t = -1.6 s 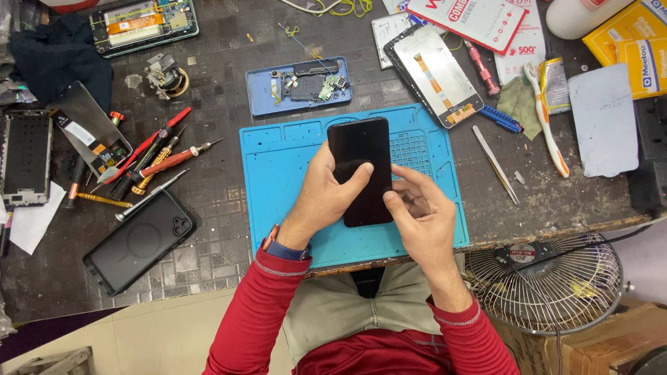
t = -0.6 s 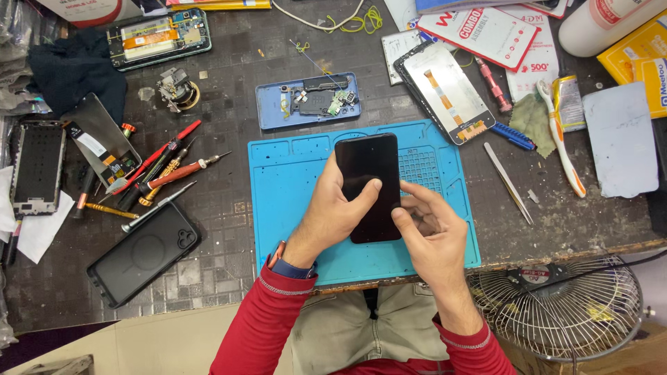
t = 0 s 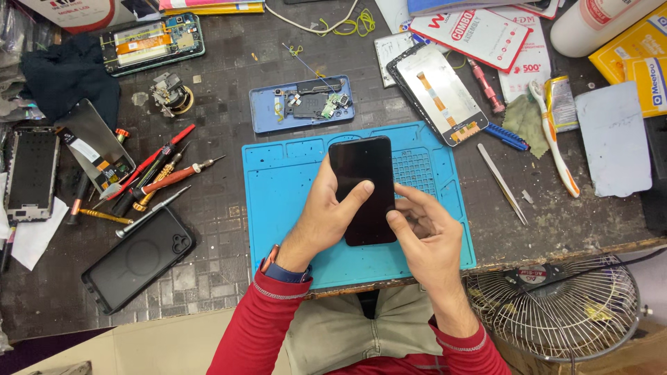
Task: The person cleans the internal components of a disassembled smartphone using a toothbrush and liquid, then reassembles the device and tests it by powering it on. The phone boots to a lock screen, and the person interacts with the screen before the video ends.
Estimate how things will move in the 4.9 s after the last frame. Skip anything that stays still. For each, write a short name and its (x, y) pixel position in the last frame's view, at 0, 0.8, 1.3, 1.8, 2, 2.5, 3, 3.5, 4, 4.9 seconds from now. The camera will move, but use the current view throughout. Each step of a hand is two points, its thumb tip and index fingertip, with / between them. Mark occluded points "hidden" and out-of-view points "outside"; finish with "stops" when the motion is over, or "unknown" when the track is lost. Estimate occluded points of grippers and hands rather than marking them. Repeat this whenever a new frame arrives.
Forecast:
black smartphone with back cover removed: (365, 191) (365, 190) (365, 190) (366, 190) (365, 190) (352, 193) (373, 185) (374, 191) (396, 218) (404, 227)
left hand: (370, 184)/(363, 149) (366, 182)/(364, 146) (365, 180)/(365, 148) (354, 176)/(367, 148) (356, 177)/(365, 147) (380, 204)/(344, 151) (377, 178)/(359, 150) (381, 184)/(370, 161) (393, 232)/(370, 217) (395, 235)/(378, 222)
right hand: (391, 214)/(397, 186) (391, 215)/(397, 185) (392, 215)/(398, 187) (391, 215)/(398, 185) (390, 217)/(399, 187) (370, 250)/(382, 222) (392, 217)/(398, 193) (393, 216)/(399, 196) (403, 217)/(407, 203) (403, 218)/(411, 206)

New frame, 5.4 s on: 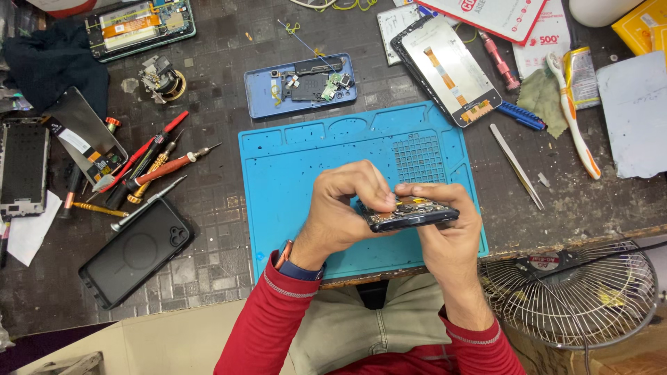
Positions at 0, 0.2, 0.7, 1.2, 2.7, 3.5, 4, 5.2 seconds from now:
black smartphone with back cover removed: (412, 215) (406, 195) (381, 176) (382, 176) (382, 175) (384, 188) (364, 187) (369, 180)
left hand: (402, 226)/(385, 209) (400, 209)/(384, 189) (380, 165)/(383, 140) (396, 190)/(391, 144) (396, 226)/(377, 131) (400, 232)/(378, 145) (374, 206)/(369, 133) (347, 151)/(378, 144)
right hand: (410, 205)/(418, 193) (411, 206)/(419, 193) (392, 233)/(406, 193) (389, 238)/(402, 195) (383, 240)/(399, 212) (394, 232)/(399, 209) (377, 257)/(392, 210) (396, 229)/(406, 206)

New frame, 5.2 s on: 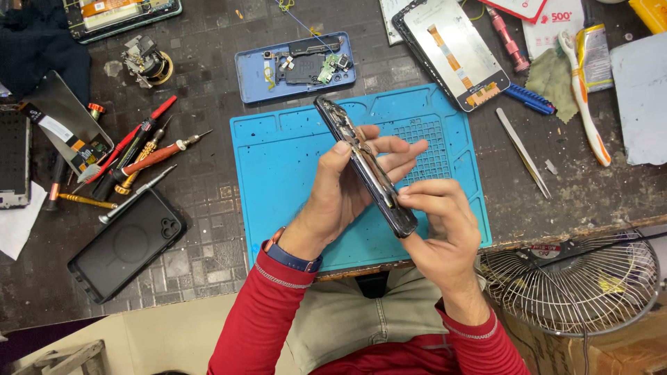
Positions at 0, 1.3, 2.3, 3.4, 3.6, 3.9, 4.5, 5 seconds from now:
black smartphone with back cover removed: (367, 169) (377, 163) (425, 205) (478, 195) (480, 193) (478, 180) (433, 165) (384, 150)
left hand: (343, 139)/(377, 130) (348, 132)/(391, 141) (427, 215)/(423, 156) (414, 196)/(408, 179) (416, 198)/(410, 179) (416, 190)/(404, 165) (428, 209)/(405, 128) (350, 144)/(403, 138)
right hand: (395, 220)/(406, 196) (396, 222)/(413, 194) (413, 208)/(419, 184) (447, 194)/(457, 174) (447, 193)/(455, 174) (455, 188)/(457, 169) (412, 205)/(429, 175) (394, 210)/(393, 184)

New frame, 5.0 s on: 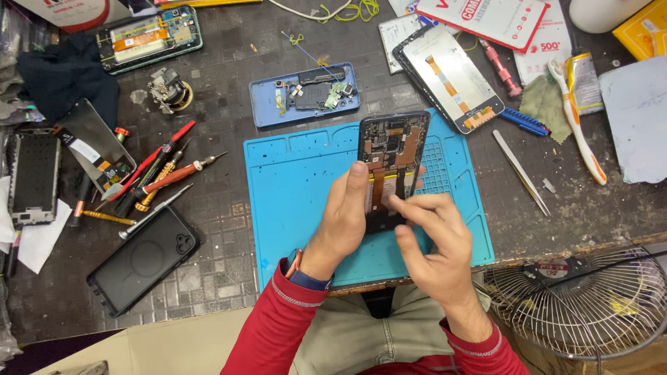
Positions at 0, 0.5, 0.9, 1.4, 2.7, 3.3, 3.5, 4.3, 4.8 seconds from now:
black smartphone with back cover removed: (390, 170) (376, 168) (370, 171) (372, 183) (379, 184) stops
left hand: (359, 164)/(407, 160) (382, 174)/(398, 157) (375, 173)/(393, 151) (375, 171)/(395, 149) (380, 174)/(401, 156) (380, 176)/(404, 153) (376, 182)/(403, 152) (368, 189)/(404, 155) (364, 173)/(402, 150)
right hand: (399, 226)/(398, 202) (421, 220)/(414, 218) (471, 138)/(460, 136) (448, 73)/(440, 69) (419, 101)/(422, 101) (414, 109)/(411, 123) (413, 110)/(410, 121) (411, 110)/(409, 118) (410, 107)/(408, 116)

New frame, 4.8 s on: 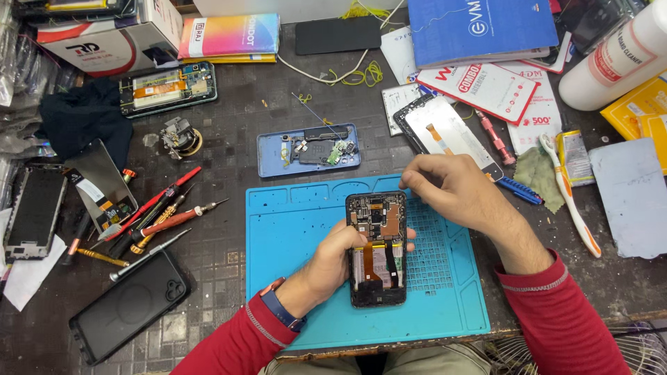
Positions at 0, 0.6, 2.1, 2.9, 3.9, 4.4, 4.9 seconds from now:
left hand: (363, 237)/(401, 216) (366, 262)/(399, 218) (368, 270)/(403, 219) stops

